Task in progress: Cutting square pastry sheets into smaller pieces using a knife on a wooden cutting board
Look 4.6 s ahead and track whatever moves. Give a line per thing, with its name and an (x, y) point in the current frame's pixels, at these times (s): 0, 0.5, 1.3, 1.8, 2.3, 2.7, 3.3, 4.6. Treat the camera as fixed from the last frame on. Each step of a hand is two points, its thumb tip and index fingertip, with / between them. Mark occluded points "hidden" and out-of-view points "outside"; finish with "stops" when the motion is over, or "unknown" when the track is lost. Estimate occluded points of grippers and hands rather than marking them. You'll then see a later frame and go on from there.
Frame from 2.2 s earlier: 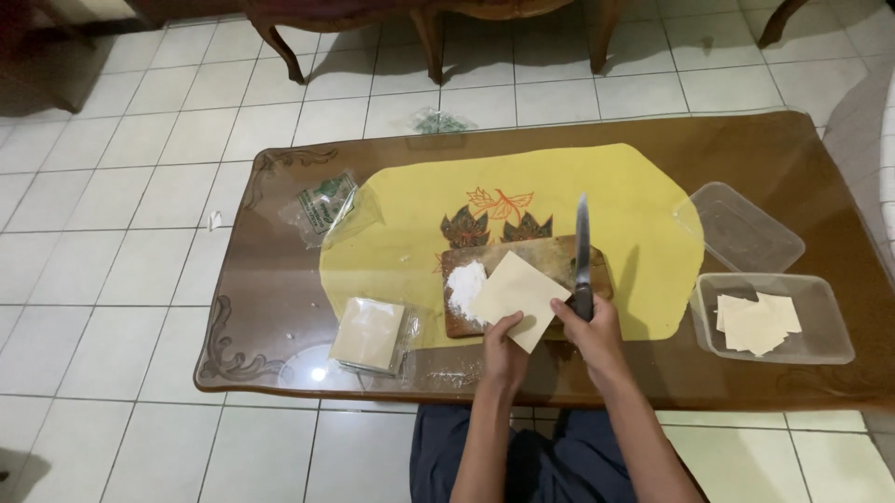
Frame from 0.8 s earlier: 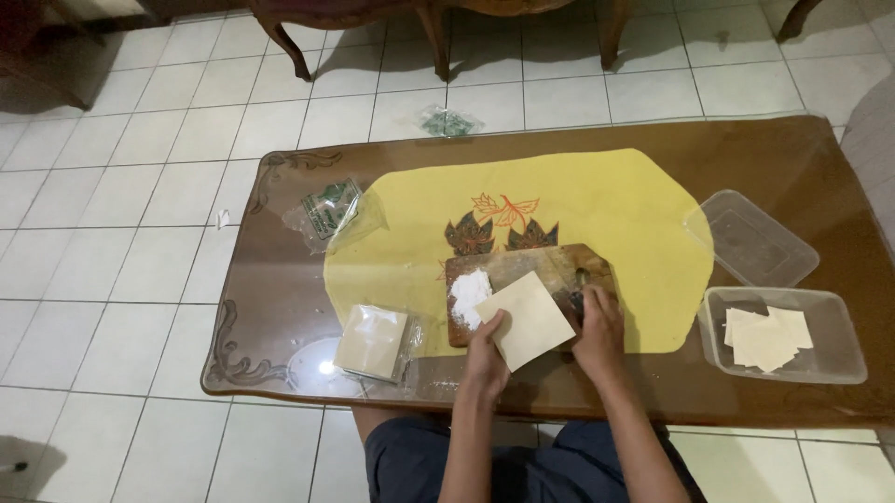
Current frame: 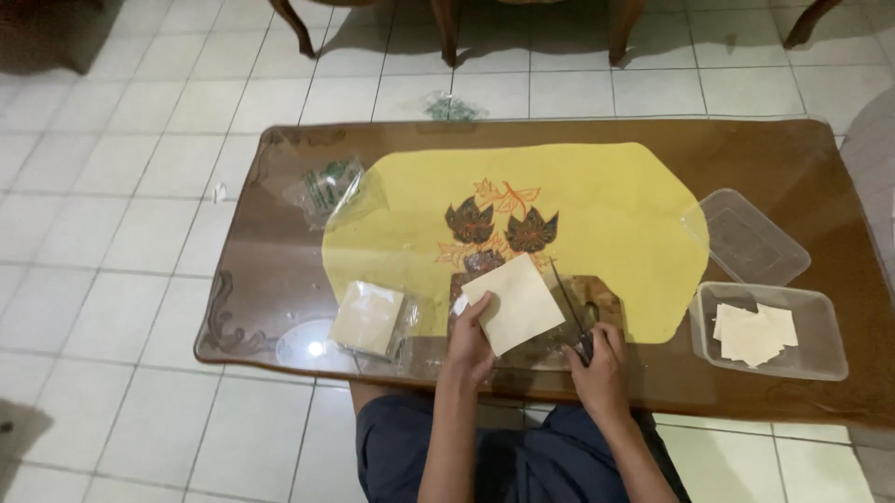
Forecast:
black-handled knife: (573, 313) (541, 323) (539, 314) (518, 272) (532, 278) (550, 284) (550, 314) (551, 336)
square pastry sheet: (513, 303) (533, 306) (517, 307) (501, 278) (516, 278) (522, 289) (518, 311) (513, 335)
left hand: (490, 292)/(504, 285) (517, 304)/(533, 289) (498, 303)/(512, 286) (488, 276)/(503, 262) (507, 286)/(500, 260) (512, 293)/(515, 265) (513, 296)/(524, 278) (506, 329)/(519, 310)
right hand: (566, 347)/(583, 338) (554, 339)/(549, 337) (543, 325)/(548, 329) (523, 282)/(532, 286) (553, 292)/(548, 298) (563, 296)/(560, 307) (553, 326)/(554, 334) (558, 348)/(564, 345)

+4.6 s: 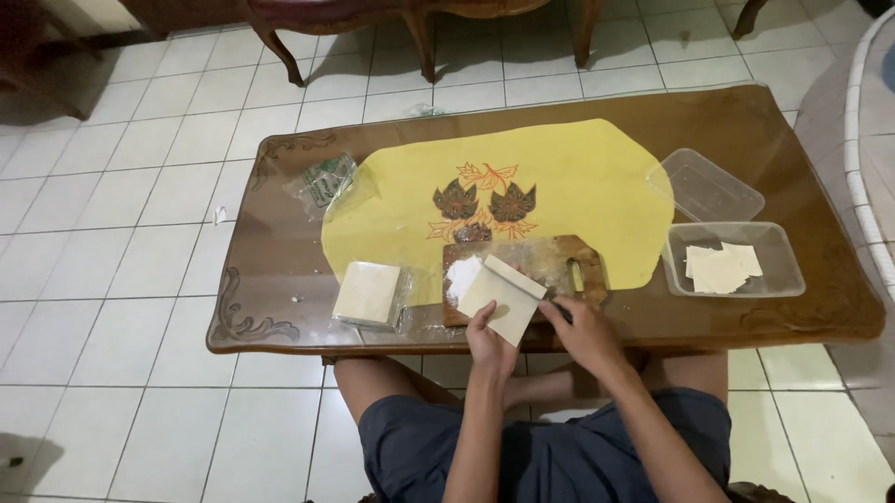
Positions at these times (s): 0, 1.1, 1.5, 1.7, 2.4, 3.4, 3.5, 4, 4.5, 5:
black-handled knife: (534, 295) (562, 254) (526, 274) (517, 293) (517, 292) (509, 286) (519, 279) (504, 286) (522, 276) (538, 270)
square pastry sheet: (501, 299) (483, 270) (491, 285) (494, 291) (498, 285) (501, 284) (503, 285) (497, 287) (494, 286) (490, 286)
left hand: (493, 292)/(505, 278) (479, 268)/(480, 258) (483, 285)/(486, 275) (488, 282)/(491, 271) (492, 283)/(491, 272) (495, 287)/(503, 275) (495, 285)/(505, 276) (491, 291)/(497, 277) (486, 284)/(493, 275) (482, 286)/(485, 274)
right hand: (541, 301)/(548, 304) (555, 261)/(559, 269) (533, 276)/(541, 286) (521, 295)/(522, 308) (532, 295)/(531, 310) (506, 284)/(514, 297) (515, 280)/(521, 291) (511, 293)/(519, 301) (524, 277)/(528, 293) (544, 272)/(548, 282)

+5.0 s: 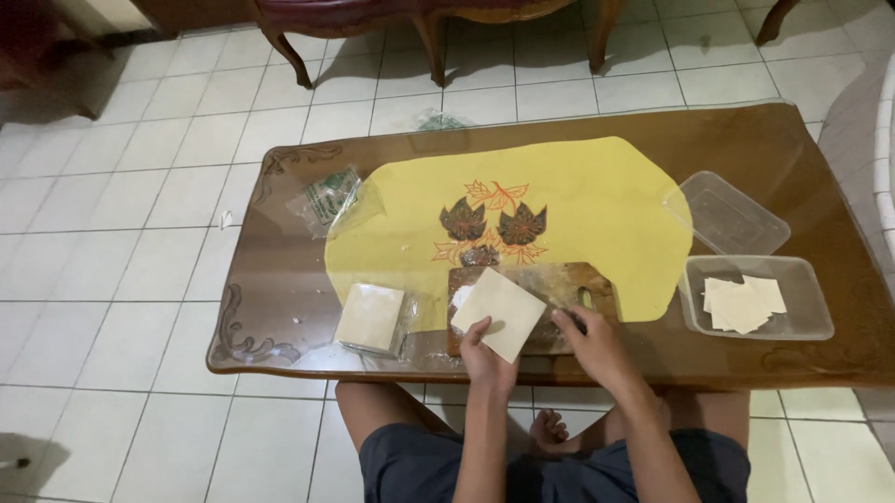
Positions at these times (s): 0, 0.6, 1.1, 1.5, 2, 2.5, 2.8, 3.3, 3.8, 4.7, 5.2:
black-handled knife: (550, 305) (544, 317) (555, 289) (608, 261) (593, 263) (541, 318) (531, 327) (542, 327) (526, 322) (521, 311) (523, 307)
square pastry sheet: (498, 314) (499, 314) (502, 314) (536, 309) (537, 329) (502, 305) (493, 305) stops
left hand: (490, 316)/(493, 300) (490, 318)/(497, 303) (489, 317)/(497, 303) (503, 319)/(511, 285) (527, 321)/(549, 306) (497, 313)/(500, 297) (491, 315)/(492, 294) (489, 316)/(491, 296) (483, 316)/(484, 294) (493, 314)/(493, 292) (488, 313)/(497, 296)
right hand: (556, 309)/(559, 315) (545, 323)/(552, 325) (542, 331)/(547, 324) (572, 310)/(587, 298) (571, 309)/(578, 304) (550, 328)/(550, 328) (552, 334)/(547, 344) (548, 332)/(547, 331) (542, 328)/(534, 337) (538, 320)/(536, 317) (534, 314)/(537, 313)

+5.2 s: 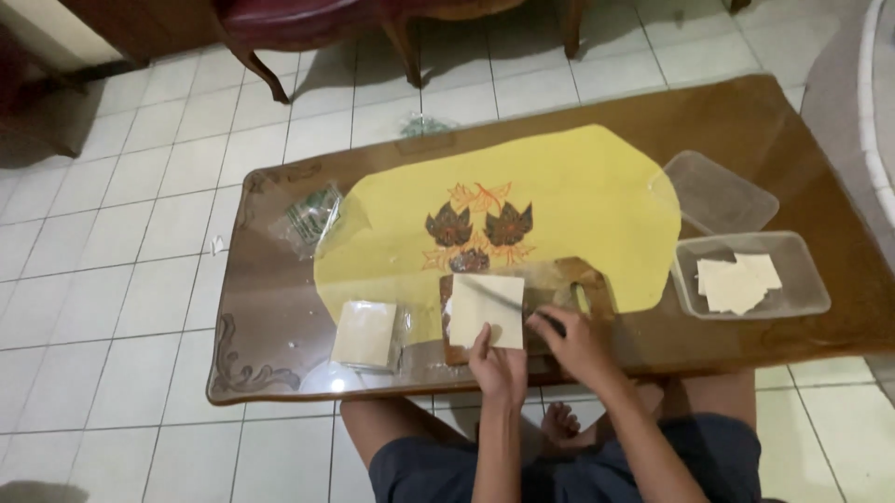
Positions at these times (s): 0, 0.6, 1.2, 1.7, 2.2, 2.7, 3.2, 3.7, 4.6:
black-handled knife: (517, 309) (527, 308) (579, 264) (559, 273) (525, 316) (527, 309) (528, 313) (548, 297) (619, 250)
square pastry sheet: (485, 310) (488, 311) (518, 302) (519, 332) (484, 318) (489, 316) (493, 317) (490, 317) (542, 313)
left hand: (484, 318)/(491, 299) (491, 317)/(493, 297) (490, 323)/(506, 299) (510, 328)/(519, 316) (460, 298)/(488, 285) (466, 300)/(496, 287) (470, 300)/(502, 285) (473, 309)/(493, 296) (498, 316)/(518, 290)
right hand: (529, 315)/(532, 313) (540, 316)/(533, 326) (551, 313)/(560, 303) (551, 319)/(555, 309) (539, 324)/(544, 330) (528, 318)/(540, 321) (533, 318)/(533, 328) (547, 309)/(542, 330) (581, 299)/(593, 289)

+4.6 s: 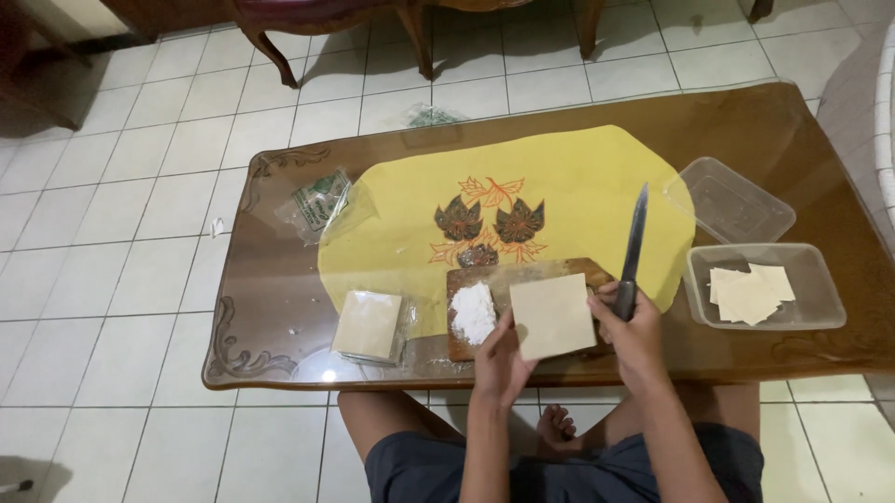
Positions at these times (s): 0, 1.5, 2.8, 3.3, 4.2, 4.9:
black-handled knife: (633, 256) (533, 330) (599, 321) (563, 344) (591, 349) (555, 347)
square pastry sheet: (551, 316) (504, 318) (445, 320) (450, 320) (462, 319) (451, 321)
left hand: (507, 316)/(527, 291) (491, 316)/(498, 299) (426, 323)/(434, 288) (431, 325)/(441, 300) (442, 320)/(452, 286) (429, 324)/(442, 285)
right hand: (592, 303)/(604, 294) (547, 332)/(545, 342) (609, 356)/(610, 317) (563, 379)/(563, 348) (600, 384)/(595, 351) (565, 379)/(561, 344)

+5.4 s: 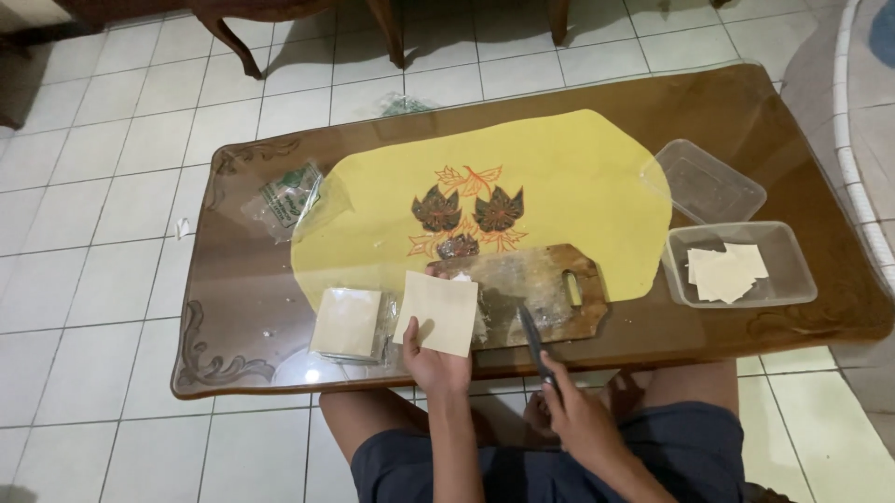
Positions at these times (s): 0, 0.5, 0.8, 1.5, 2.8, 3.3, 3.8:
black-handled knife: (538, 355) (535, 330) (572, 346) (518, 355) (508, 343) (517, 321) (520, 301)
left hand: (414, 315)/(426, 277) (404, 319)/(413, 282) (401, 320)/(410, 284) (402, 321)/(411, 284) (421, 312)/(425, 278) (412, 312)/(420, 277) (405, 315)/(414, 277)
right hand: (545, 386)/(542, 353) (544, 364)/(543, 335) (582, 394)/(581, 363) (517, 396)/(520, 368) (512, 397)/(515, 359) (516, 368)/(521, 333) (524, 347)/(526, 313)

